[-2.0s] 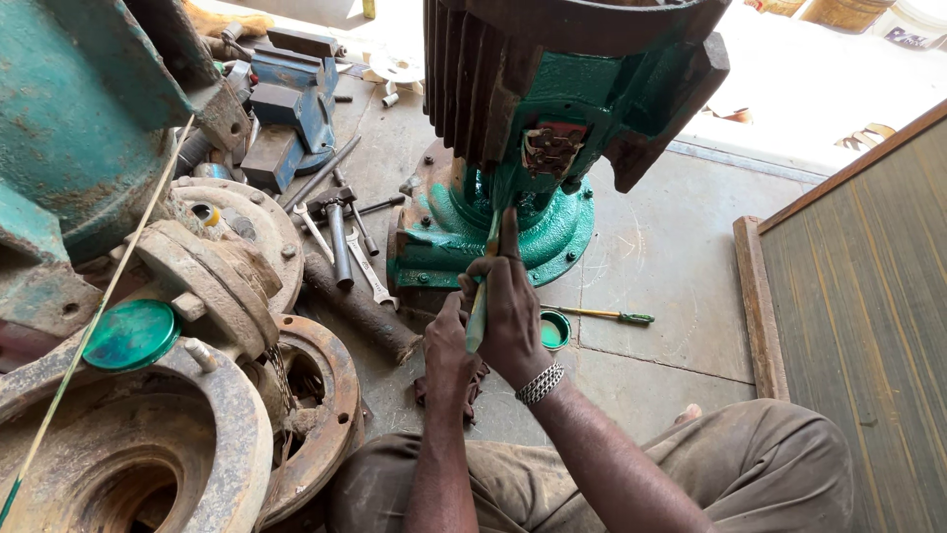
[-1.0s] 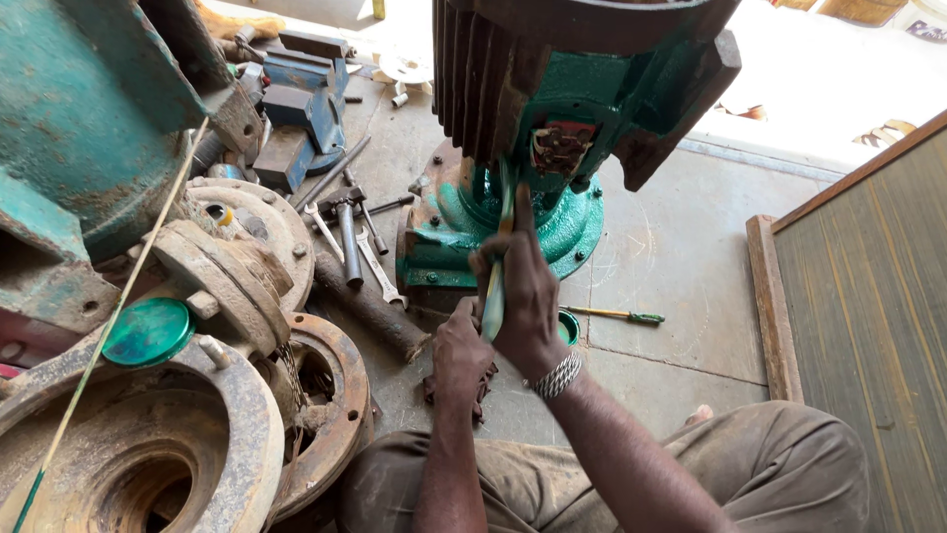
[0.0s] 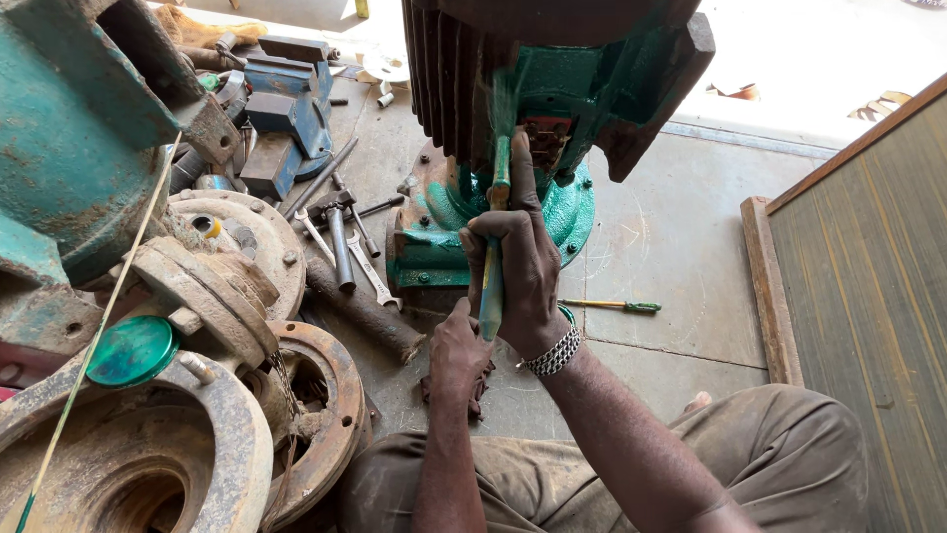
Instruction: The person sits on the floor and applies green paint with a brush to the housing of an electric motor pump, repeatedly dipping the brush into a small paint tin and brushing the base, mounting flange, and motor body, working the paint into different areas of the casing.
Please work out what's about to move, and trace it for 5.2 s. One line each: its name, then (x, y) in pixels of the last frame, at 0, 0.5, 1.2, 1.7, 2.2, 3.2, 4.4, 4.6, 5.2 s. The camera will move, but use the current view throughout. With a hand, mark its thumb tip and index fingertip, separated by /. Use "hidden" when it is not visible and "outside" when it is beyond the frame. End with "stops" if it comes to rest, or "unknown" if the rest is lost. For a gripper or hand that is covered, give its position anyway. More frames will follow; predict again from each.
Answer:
wide paintbrush with green bristles: (497, 207) (510, 274) (460, 245) (451, 258) (547, 244) (569, 300) (575, 289) (576, 287) (570, 299)
crumpled maroon rag: (456, 391) (451, 395) (441, 396) (450, 397) (474, 383) (487, 379) (499, 400) stops
left hand: (497, 328)/(476, 312) (493, 324)/(478, 303) (500, 328)/(478, 319) (495, 327)/(475, 322) (490, 329)/(468, 305) (474, 358)/(454, 337) (486, 376)/(469, 365) (485, 375)/(469, 364) (494, 373)/(475, 357)
right hand: (474, 229)/(487, 228) (499, 297)/(500, 282) (458, 242)/(450, 235) (438, 253)/(457, 245) (531, 272)/(540, 262) (567, 307)/(575, 292) (569, 290)/(581, 283) (573, 289)/(583, 277) (569, 301)/(580, 288)

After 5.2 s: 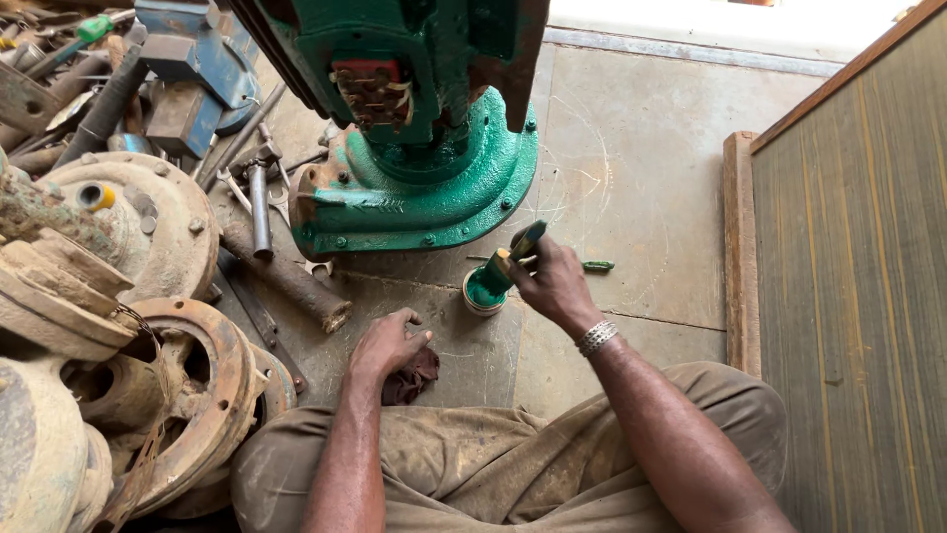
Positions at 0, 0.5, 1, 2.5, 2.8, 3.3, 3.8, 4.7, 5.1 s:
wide paintbrush with green bristles: (506, 259) (523, 251) (550, 244) (555, 241) (511, 215) (477, 205) (500, 198) (483, 198) (431, 231)
left hand: (433, 335)/(418, 317) (464, 333)/(437, 292) (507, 316)/(460, 253) (495, 309)/(439, 243) (442, 297)/(350, 243) (414, 322)/(341, 278) (423, 325)/(364, 279) (406, 339)/(358, 293) (411, 341)/(365, 294)
right hand: (504, 261)/(517, 246) (519, 250)/(535, 236) (545, 244)/(559, 232) (548, 233)/(562, 228) (506, 229)/(512, 219) (467, 211)/(469, 204) (491, 210)/(497, 207) (473, 211)/(479, 208) (421, 237)/(428, 226)

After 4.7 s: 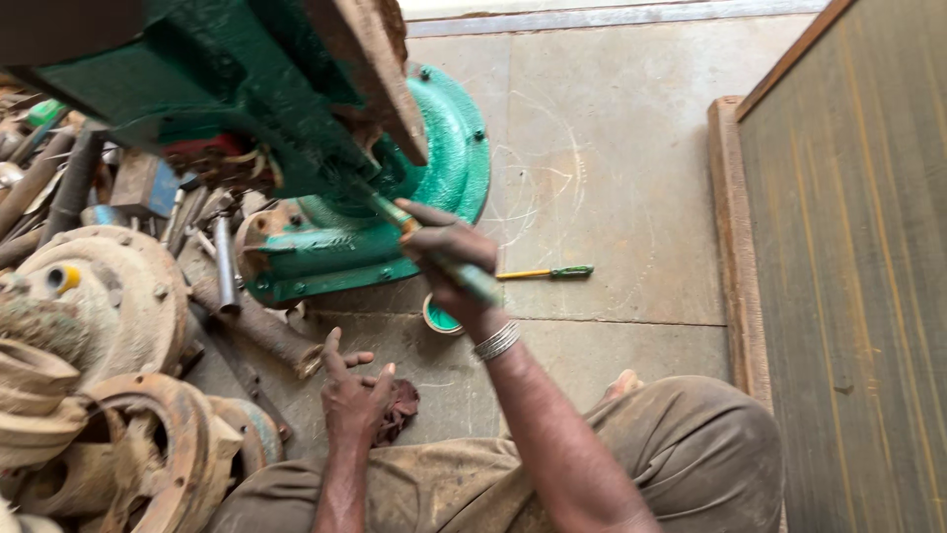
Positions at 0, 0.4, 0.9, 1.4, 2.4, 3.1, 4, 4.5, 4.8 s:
wide paintbrush with green bristles: (414, 231) (365, 274) (391, 258) (431, 234) (417, 236) (423, 241) (413, 263) (350, 281) (408, 241)
left hand: (389, 370)/(334, 330) (393, 372)/(341, 330) (426, 364)/(396, 326) (452, 380)/(424, 334) (458, 389)/(435, 342) (442, 387)/(426, 349) (409, 390)/(390, 350) (400, 412)/(388, 371) (391, 411)/(376, 369)
right hand: (407, 246)/(410, 244) (357, 282)/(359, 271) (373, 263)/(373, 255) (424, 246)/(421, 242) (404, 250)/(401, 249) (401, 251)/(405, 247) (429, 268)/(421, 261) (355, 300)/(345, 287) (407, 254)/(406, 241)

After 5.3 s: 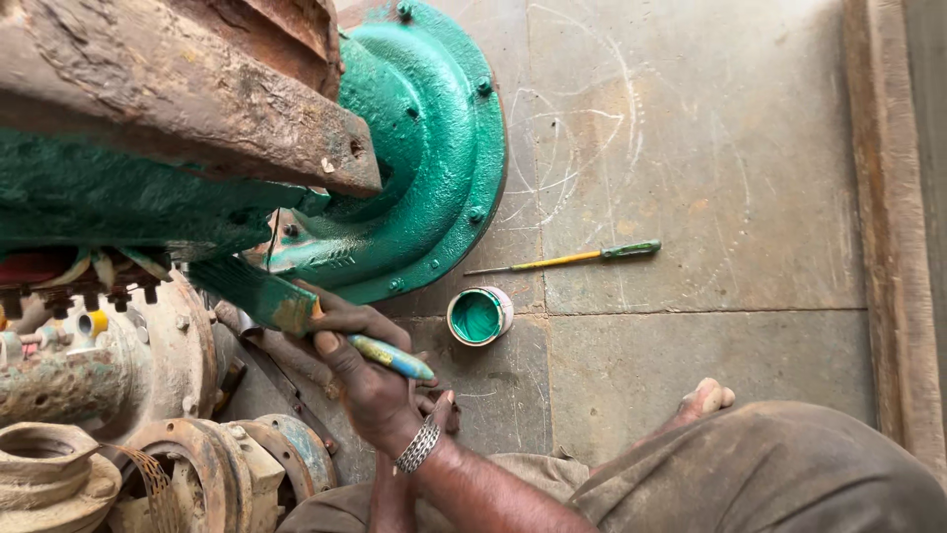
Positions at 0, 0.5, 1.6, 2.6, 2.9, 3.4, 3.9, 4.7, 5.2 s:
wide paintbrush with green bristles: (308, 315) (480, 206) (481, 304) (556, 238) (528, 257) (547, 247) (442, 220) (398, 221) (415, 222)
left hand: (451, 399)/(435, 380) (456, 390)/(428, 344) (484, 369)/(452, 328) (484, 365)/(450, 323) (482, 366)/(450, 324) (479, 366)/(451, 324) (466, 380)/(444, 343) (465, 402)/(451, 360) (480, 405)/(460, 364)
right hand: (322, 315)/(315, 300) (495, 225)/(490, 211) (471, 311)/(480, 294) (546, 233)/(559, 222) (524, 251)/(536, 241) (556, 211)/(551, 214) (476, 222)/(468, 200) (409, 252)/(420, 251) (423, 251)/(427, 247)

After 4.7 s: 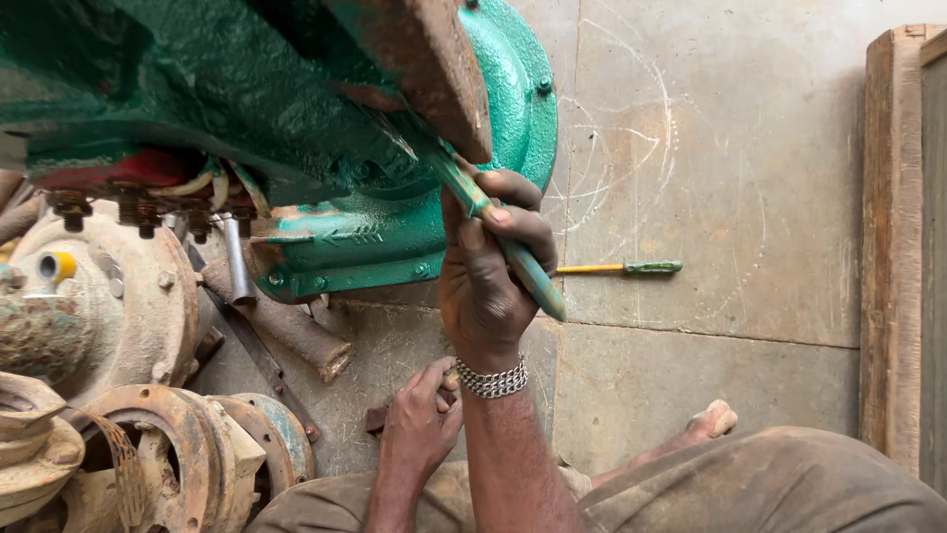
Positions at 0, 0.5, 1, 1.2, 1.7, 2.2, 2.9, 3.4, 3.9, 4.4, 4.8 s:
wide paintbrush with green bristles: (473, 200) (495, 203) (487, 203) (499, 199) (520, 169) (533, 152) (550, 134) (555, 140) (536, 147) (504, 156) (496, 174)
left hand: (462, 400)/(453, 356) (478, 404)/(461, 361) (478, 405)/(463, 362) (478, 404)/(462, 360) (477, 406)/(461, 362) (465, 407)/(449, 366) (454, 401)/(439, 366) stops
right hand: (477, 233)/(493, 233) (494, 234)/(505, 230) (495, 227)/(508, 223) (515, 236)/(525, 232) (533, 178)/(543, 151) (540, 159)/(539, 137) (550, 143)/(544, 126) (568, 154)/(562, 137) (546, 157)/(543, 138) (530, 156)/(513, 143) (531, 162)/(519, 149)

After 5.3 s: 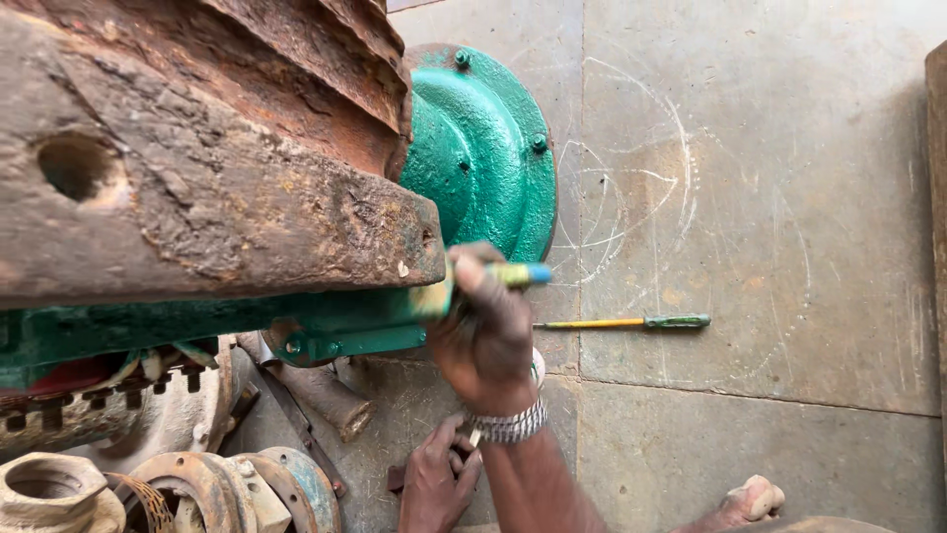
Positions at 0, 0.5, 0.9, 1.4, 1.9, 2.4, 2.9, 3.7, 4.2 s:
wide paintbrush with green bristles: (451, 287) (467, 293) (441, 320) (442, 351) (443, 369) (359, 381) (412, 352) (415, 332) (447, 287)
left hand: (478, 454)/(464, 415) (473, 451)/(465, 414) (474, 442)/(466, 406) (500, 455)/(487, 418) (542, 504)/(516, 428) (549, 531)/(524, 442) (550, 530)/(520, 438) (550, 525)/(521, 441) (556, 523)/(528, 439)
right hand: (486, 265)/(474, 256) (509, 305)/(498, 291) (489, 311)/(474, 296) (448, 366)/(466, 367) (434, 344)/(415, 356) (359, 344)/(323, 342) (406, 347)/(401, 371) (399, 318)/(403, 332) (424, 305)/(426, 314)

